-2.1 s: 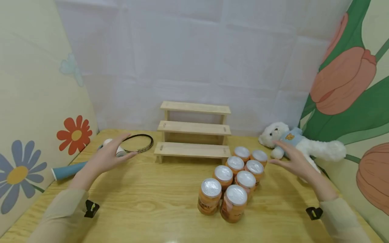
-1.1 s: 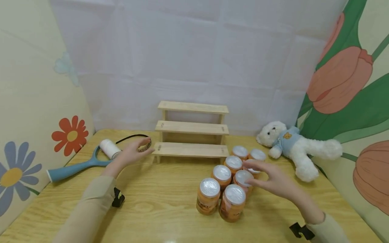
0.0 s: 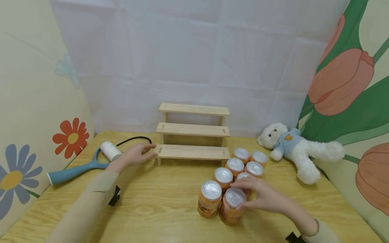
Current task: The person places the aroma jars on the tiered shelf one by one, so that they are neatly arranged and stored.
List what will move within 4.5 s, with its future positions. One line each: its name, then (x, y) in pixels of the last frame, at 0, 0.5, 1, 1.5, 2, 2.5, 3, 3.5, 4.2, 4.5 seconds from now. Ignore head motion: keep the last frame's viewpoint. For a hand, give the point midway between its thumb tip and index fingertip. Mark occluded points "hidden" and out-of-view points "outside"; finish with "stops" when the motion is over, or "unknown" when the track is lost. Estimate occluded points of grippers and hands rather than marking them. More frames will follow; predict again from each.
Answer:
orange aroma jar with silver lid: (233, 207) (233, 208) (231, 207) (231, 207) (233, 210) (242, 201) (238, 173) (229, 148) (215, 122) (208, 113)
right hand: (220, 195) (219, 198) (217, 197) (217, 198) (219, 204) (227, 194) (224, 162) (216, 137) (204, 110) (197, 102)

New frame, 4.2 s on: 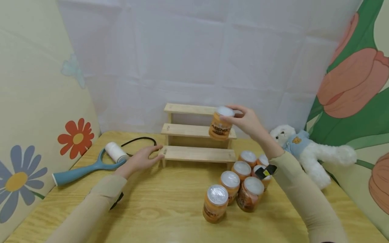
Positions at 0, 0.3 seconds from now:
orange aroma jar with silver lid: (222, 124) (215, 114)
right hand: (210, 112) (204, 103)

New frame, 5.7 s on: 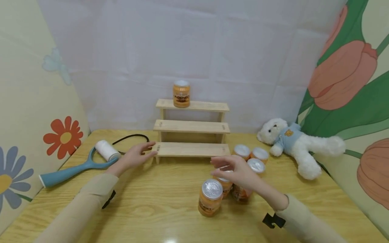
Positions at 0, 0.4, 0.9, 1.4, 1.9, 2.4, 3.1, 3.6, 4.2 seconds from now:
orange aroma jar with silver lid: (210, 198) (210, 198) (205, 199) (201, 195) (197, 194) (196, 196) (207, 182) (218, 159) (221, 134)
right hand: (199, 165) (198, 181) (191, 187) (188, 184) (184, 183) (179, 189) (192, 174) (204, 151) (208, 126)

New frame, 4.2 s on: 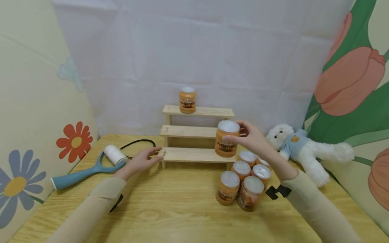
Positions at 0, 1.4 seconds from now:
orange aroma jar with silver lid: (227, 139) (217, 105)
right hand: (214, 131) (206, 98)

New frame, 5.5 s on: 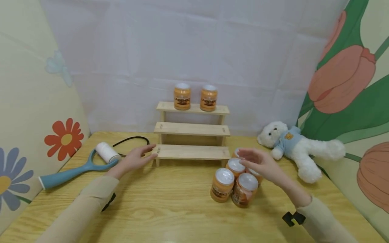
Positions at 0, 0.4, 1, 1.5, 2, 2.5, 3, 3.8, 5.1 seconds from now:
orange aroma jar with silver lid: (244, 190) (244, 190) (243, 192) (243, 193) (242, 193) (242, 193) (246, 194) (244, 172) (200, 135)
right hand: (226, 156) (230, 169) (229, 178) (227, 181) (229, 183) (228, 184) (234, 181) (231, 161) (187, 126)

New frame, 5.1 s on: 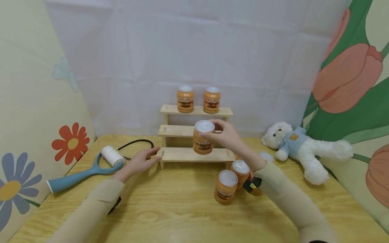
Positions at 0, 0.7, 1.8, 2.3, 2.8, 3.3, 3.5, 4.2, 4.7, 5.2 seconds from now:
orange aroma jar with silver lid: (204, 137) (188, 128) (175, 121) stops
right hand: (190, 128) (173, 119) (163, 114) (164, 114) (164, 114) (171, 117) (175, 119) (193, 129) (206, 149) (212, 168)

